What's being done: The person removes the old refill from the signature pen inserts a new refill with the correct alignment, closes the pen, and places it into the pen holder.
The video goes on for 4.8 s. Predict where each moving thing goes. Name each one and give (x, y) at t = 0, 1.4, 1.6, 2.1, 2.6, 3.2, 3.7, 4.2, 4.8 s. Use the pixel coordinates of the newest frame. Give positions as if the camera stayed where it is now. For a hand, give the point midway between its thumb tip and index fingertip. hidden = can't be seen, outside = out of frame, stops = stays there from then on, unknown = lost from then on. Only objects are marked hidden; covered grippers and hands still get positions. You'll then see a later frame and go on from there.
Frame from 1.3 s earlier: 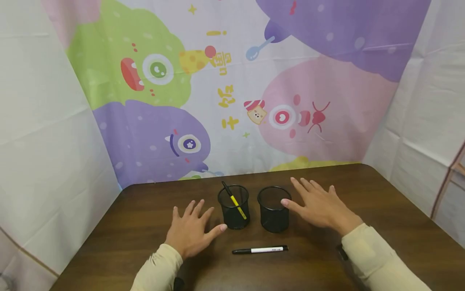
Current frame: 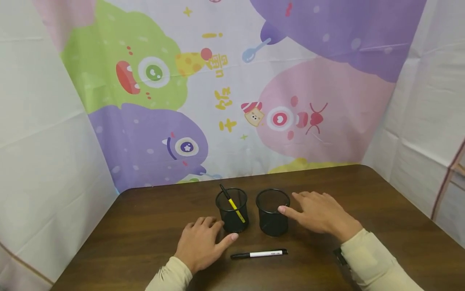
left hand: (227, 225) (247, 228) stops
right hand: (282, 198) (286, 222) (285, 226) (278, 231) (268, 237) (260, 241) (259, 245) (257, 251) (262, 254)

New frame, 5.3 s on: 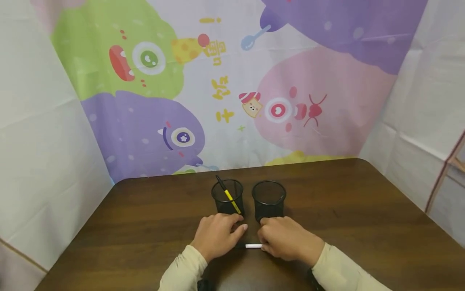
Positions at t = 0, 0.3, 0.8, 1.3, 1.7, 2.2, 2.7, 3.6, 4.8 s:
black and white signature pen: (255, 246) (257, 245) (259, 241) (261, 232) (260, 229) (261, 226) (260, 219) (258, 213) (254, 214)
right hand: (260, 243) (264, 241) (266, 238) (270, 229) (269, 228) (268, 223) (267, 215) (265, 211) (258, 216)

